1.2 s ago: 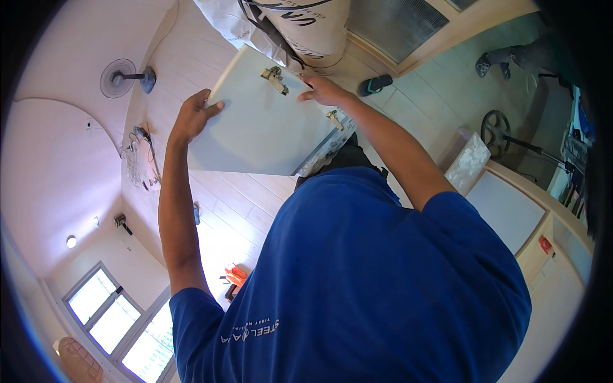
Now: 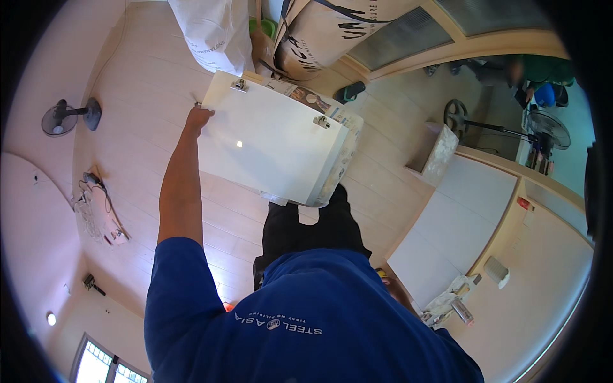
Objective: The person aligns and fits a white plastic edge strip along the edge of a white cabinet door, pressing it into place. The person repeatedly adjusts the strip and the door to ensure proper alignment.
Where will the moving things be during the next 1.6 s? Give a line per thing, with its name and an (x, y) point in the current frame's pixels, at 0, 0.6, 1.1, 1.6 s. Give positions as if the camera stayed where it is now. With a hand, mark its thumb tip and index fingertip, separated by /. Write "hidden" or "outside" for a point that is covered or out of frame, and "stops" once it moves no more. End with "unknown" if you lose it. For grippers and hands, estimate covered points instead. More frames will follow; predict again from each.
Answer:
left hand: (215, 113)/(209, 109) (236, 124)/(228, 110) (269, 115)/(271, 95) (271, 114)/(274, 98)
right hand: (381, 283)/(380, 282) (348, 230)/(351, 221) (274, 115)/(287, 96) (273, 116)/(280, 101)

